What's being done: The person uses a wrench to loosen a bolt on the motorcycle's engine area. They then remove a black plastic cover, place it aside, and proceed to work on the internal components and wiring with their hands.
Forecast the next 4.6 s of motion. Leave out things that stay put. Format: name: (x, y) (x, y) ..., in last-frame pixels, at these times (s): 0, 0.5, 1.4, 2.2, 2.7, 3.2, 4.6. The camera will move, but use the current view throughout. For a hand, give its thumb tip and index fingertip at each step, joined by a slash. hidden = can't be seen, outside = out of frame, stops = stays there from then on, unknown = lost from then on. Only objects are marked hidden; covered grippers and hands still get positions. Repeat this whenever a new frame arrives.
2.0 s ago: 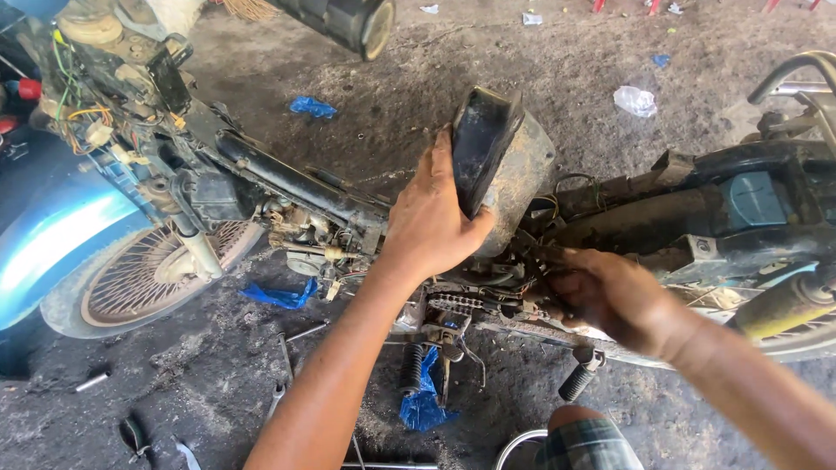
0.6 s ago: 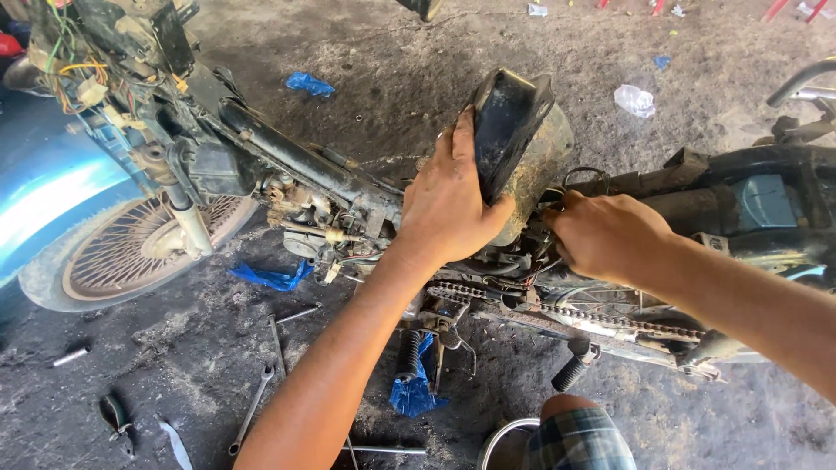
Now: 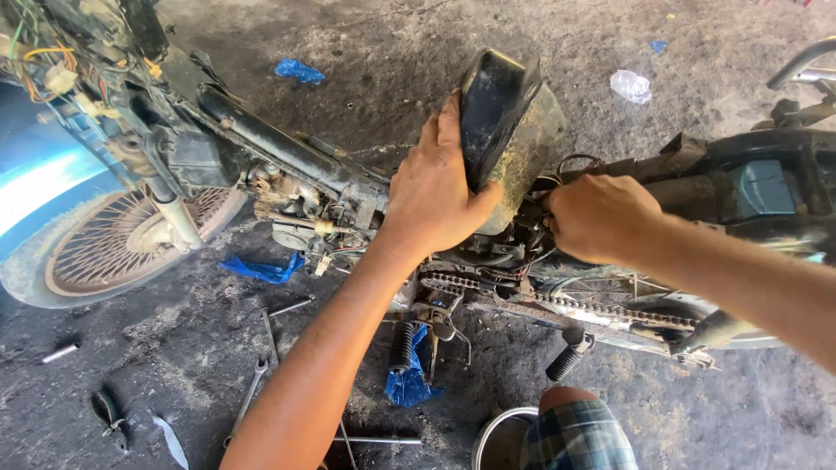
dirty black fuel tank: (509, 134) (505, 136) (500, 137) (492, 146) stops
dark-handled long-nose pliers: (545, 202) (547, 209) hidden (538, 225) (532, 218) (526, 212) (534, 212)
left hand: (494, 183)/(441, 92) (481, 195)/(436, 98) (473, 192)/(429, 96) (463, 198)/(431, 106) (456, 200)/(420, 110) (468, 204)/(424, 108) (458, 212)/(430, 115)
right hand: (567, 226)/(583, 236) (565, 223)/(570, 217) (558, 223)/(570, 225) (562, 232)/(555, 212) (560, 225)/(571, 219) (544, 228)/(531, 216) (563, 233)/(537, 211)

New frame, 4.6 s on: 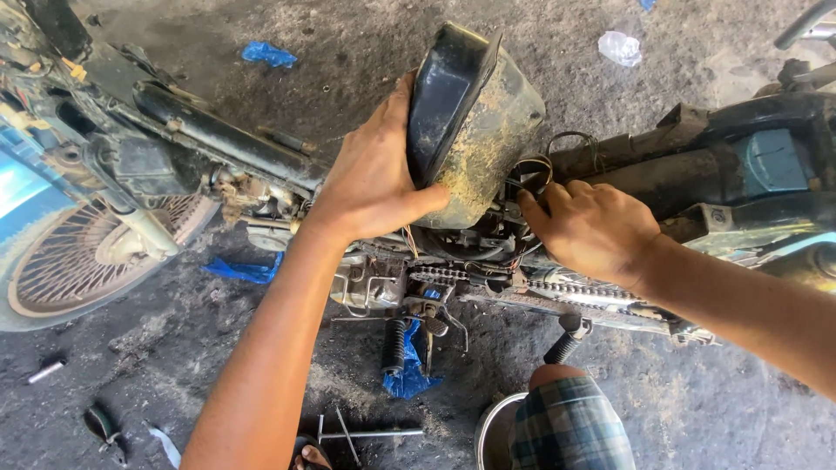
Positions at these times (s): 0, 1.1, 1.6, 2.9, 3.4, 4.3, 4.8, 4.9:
dirty black fuel tank: (473, 123) (471, 131) (475, 141) (481, 171) (480, 176) (480, 178) (474, 180) (472, 178)
dark-handled long-nose pliers: (522, 191) (509, 190) (511, 204) (512, 221) (513, 225) stops
left hand: (437, 193)/(406, 83) (434, 211)/(402, 74) (435, 216)/(416, 86) (440, 228)/(439, 103) (439, 234)/(439, 113) (434, 241)/(428, 125) (422, 252)/(412, 138) (421, 252)/(413, 139)
right hand: (552, 214)/(527, 190) (537, 211)/(520, 194) (538, 222)/(507, 205) (534, 233)/(508, 224) (530, 233)/(507, 224) (530, 237)/(514, 224) (530, 235)/(517, 221) (530, 231)/(521, 218)

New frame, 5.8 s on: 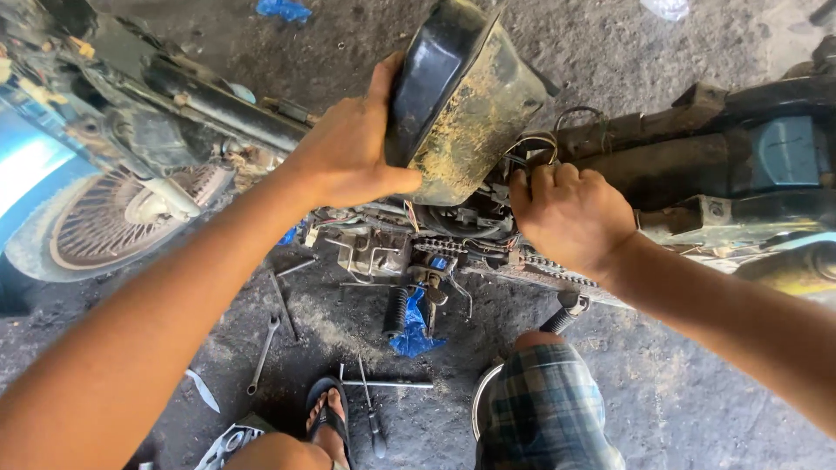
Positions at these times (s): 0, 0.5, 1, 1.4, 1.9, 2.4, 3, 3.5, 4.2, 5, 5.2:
dirty black fuel tank: (462, 102) (466, 103) (460, 108) (459, 106) (456, 106) (445, 87) (449, 91) stops
dark-handled long-nose pliers: (525, 170) (545, 178) (531, 186) (520, 192) (524, 202) (506, 204) (475, 267) (481, 251) (497, 235) (485, 222) (480, 213)
left hand: (409, 177)/(389, 55) (405, 178)/(392, 50) (402, 177)/(382, 57) (393, 179)/(380, 48) (390, 185)/(378, 54) (396, 170)/(379, 51) (402, 170)/(377, 50) (404, 172)/(382, 54) (411, 180)/(382, 59) stops
right hand: (538, 194)/(545, 192) (558, 204)/(542, 182) (520, 216)/(520, 219) (529, 215)/(523, 194) (535, 224)/(521, 191) (517, 206)/(531, 225) (494, 247)/(490, 252) (492, 267)/(462, 240) (495, 239)/(488, 241) (466, 261)/(518, 236) (464, 260)/(511, 236)

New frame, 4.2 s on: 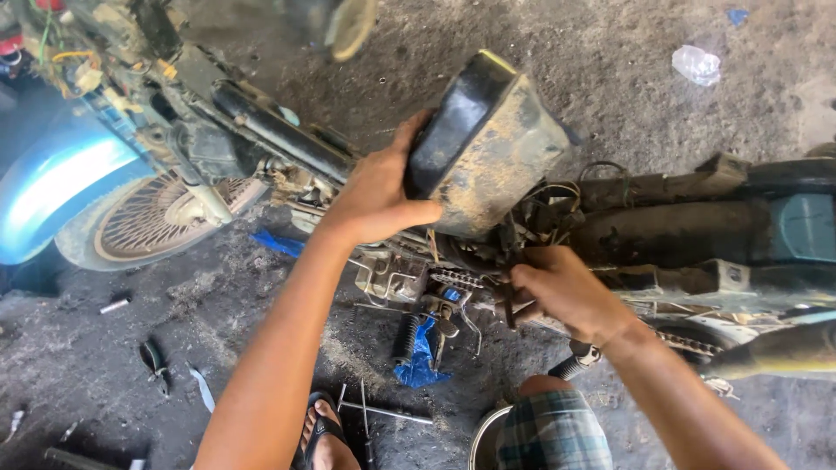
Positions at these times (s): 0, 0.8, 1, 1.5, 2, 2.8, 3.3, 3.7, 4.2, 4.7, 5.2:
dirty black fuel tank: (486, 146) (488, 144) (483, 144) (477, 160) (480, 161) (478, 155) (470, 156) (467, 156) (459, 159) (451, 156) (467, 148)
dark-handled long-nose pliers: (512, 268) (512, 252) (507, 245) (509, 269) (514, 276) (525, 279) (565, 283) (423, 421) (432, 431) stops
left hand: (438, 214)/(421, 111) (441, 220)/(416, 114) (438, 218)/(416, 114) (416, 229)/(419, 119) (413, 229)/(424, 122) (412, 219)/(421, 116) (415, 222)/(416, 120) (414, 221)/(414, 118) (408, 222)/(402, 120) (403, 225)/(395, 119) (450, 243)/(497, 195)
right hand: (508, 272)/(501, 274) (482, 291)/(529, 271) (479, 289)/(523, 271) (497, 296)/(521, 301) (499, 303)/(528, 285) (516, 294)/(538, 285) (567, 323)/(553, 285) (434, 440)/(439, 434) (510, 244)/(512, 222) (494, 239)/(493, 223) (481, 241)/(484, 229)

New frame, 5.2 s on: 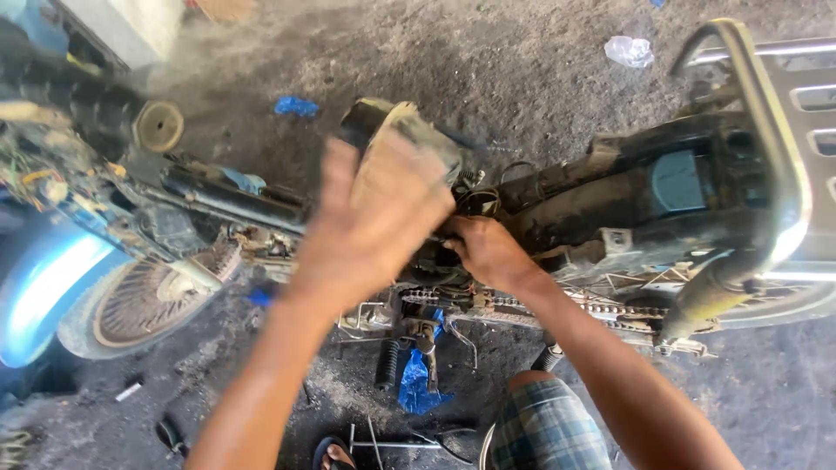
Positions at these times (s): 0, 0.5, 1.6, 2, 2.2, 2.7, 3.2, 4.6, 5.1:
dirty black fuel tank: (398, 150) (392, 169) (388, 157) (389, 153) (393, 153) (410, 164) (402, 171) (395, 193) (401, 173)
dark-handled long-nose pliers: (440, 440) (440, 440) (440, 440) (440, 440) (440, 440) (440, 440) hidden (425, 285) (433, 286)
left hand: (400, 236)/(425, 187) (436, 239)/(428, 236) (421, 240)/(416, 232) (425, 239)/(423, 232) (426, 242)/(426, 235) (430, 229)/(421, 237) (420, 248)/(417, 255) (459, 208)/(439, 150) (461, 188)/(449, 129)
right hand: (451, 243)/(454, 233) (453, 245)/(455, 238) (445, 241)/(448, 240) (467, 239)/(464, 229) (484, 231)/(475, 222) (360, 447)/(367, 437) (393, 466)/(393, 461) (406, 309)/(401, 281) (441, 285)/(432, 281)

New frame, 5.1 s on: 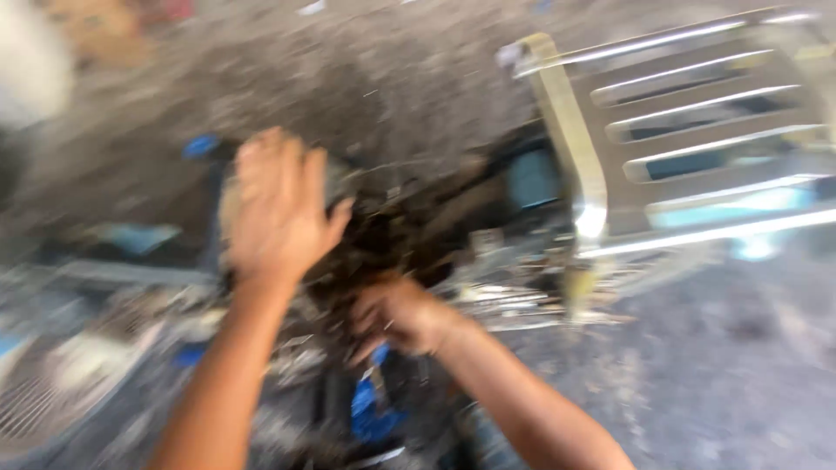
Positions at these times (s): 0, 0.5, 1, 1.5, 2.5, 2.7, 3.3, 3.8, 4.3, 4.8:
dirty black fuel tank: (274, 202) (308, 181) (287, 194) (282, 196) (272, 194) (274, 197) (271, 198) (269, 199) (266, 202) (275, 207)
dark-handled long-nose pliers: (348, 309) (357, 307) (367, 305) (364, 299) (386, 288) (384, 286) (367, 254) hidden hidden hidden
left hand: (345, 201)/(311, 146) (370, 183)/(338, 132) (362, 186)/(322, 137) (358, 187)/(318, 138) (347, 194)/(310, 139) (348, 195)/(313, 143) (331, 191)/(324, 173) (333, 193)/(327, 185) (330, 195)/(325, 187) (332, 174)/(310, 140)
right hand: (361, 302)/(351, 302) (385, 313)/(366, 305) (372, 321)/(350, 311) (370, 313)/(355, 304) (391, 280)/(376, 297) (382, 265)/(377, 281) (370, 269)/(376, 243) (405, 262)/(403, 250) (392, 244)/(391, 244) (398, 246)/(401, 251)

